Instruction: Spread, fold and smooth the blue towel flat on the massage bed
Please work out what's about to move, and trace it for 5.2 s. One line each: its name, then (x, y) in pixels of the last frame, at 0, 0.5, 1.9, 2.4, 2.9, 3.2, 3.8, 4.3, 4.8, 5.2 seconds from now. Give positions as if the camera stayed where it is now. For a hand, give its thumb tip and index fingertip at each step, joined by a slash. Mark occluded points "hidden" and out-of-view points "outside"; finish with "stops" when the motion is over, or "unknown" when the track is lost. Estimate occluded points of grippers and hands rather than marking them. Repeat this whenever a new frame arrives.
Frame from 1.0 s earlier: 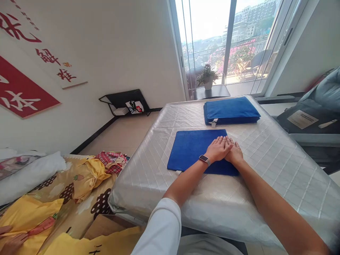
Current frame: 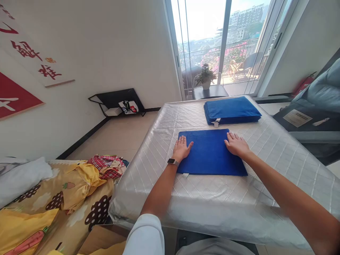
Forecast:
left hand: (192, 142)/(185, 137) (192, 142)/(185, 137) (192, 135)/(184, 132) (191, 135)/(183, 132) (229, 137)/(226, 133) (200, 136)/(194, 132) (192, 137)/(184, 132) (231, 135)/(228, 132) (190, 136)/(183, 132) (190, 136)/(183, 132)

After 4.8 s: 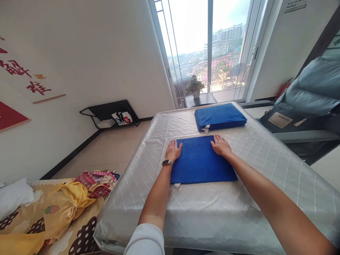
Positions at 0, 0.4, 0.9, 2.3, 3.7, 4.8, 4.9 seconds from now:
left hand: (181, 143)/(175, 140) (181, 143)/(175, 140) (219, 145)/(213, 140) (206, 154)/(199, 145) (189, 161)/(181, 153) (182, 177)/(178, 165) (182, 177)/(178, 165)
right hand: (212, 141)/(215, 135) (212, 145)/(215, 138) (214, 146)/(215, 138) (217, 156)/(218, 147) (220, 169)/(222, 158) stops

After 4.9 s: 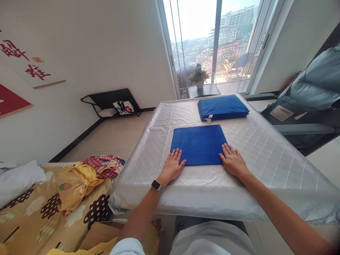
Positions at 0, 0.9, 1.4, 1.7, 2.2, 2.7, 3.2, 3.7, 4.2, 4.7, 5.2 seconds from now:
left hand: (185, 160)/(181, 150) (203, 151)/(198, 142) (207, 144)/(202, 137) (183, 143)/(177, 138) (182, 143)/(176, 138) (179, 144)/(175, 139) (217, 140)/(213, 133) (194, 137)/(189, 132) (185, 136)/(178, 132) (178, 134)/(172, 131) (219, 133)/(214, 127)
right hand: (221, 154)/(222, 145) (220, 147)/(221, 139) (220, 147)/(221, 139) (220, 147)/(222, 139) (215, 136)/(218, 130) (215, 136)/(218, 130) (216, 137)/(218, 130) (216, 136)/(218, 130) (216, 133)/(218, 128) (214, 130)/(217, 125) (215, 131)/(216, 126)

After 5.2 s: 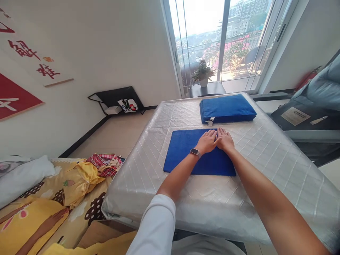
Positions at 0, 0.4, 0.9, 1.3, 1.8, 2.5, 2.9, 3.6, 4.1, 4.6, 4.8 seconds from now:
left hand: (220, 139)/(216, 132) (204, 135)/(201, 131) (183, 134)/(177, 131) (182, 135)/(176, 131) (227, 138)/(225, 132) (183, 137)/(177, 133) (183, 137)/(177, 133) (191, 139)/(186, 133) (215, 136)/(211, 131) (186, 136)/(182, 131) (186, 135)/(182, 131)

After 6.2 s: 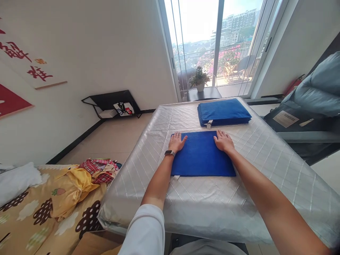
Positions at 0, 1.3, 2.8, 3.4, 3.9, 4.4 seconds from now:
left hand: (186, 137)/(180, 133) (214, 137)/(209, 132) (186, 136)/(178, 132) (213, 144)/(208, 138) (186, 145)/(180, 139) (186, 145)/(180, 139)
right hand: (215, 137)/(217, 131) (215, 138)/(216, 131) (216, 142)/(218, 136) (216, 143)/(218, 136) (217, 142)/(219, 136) (219, 163)/(220, 153)

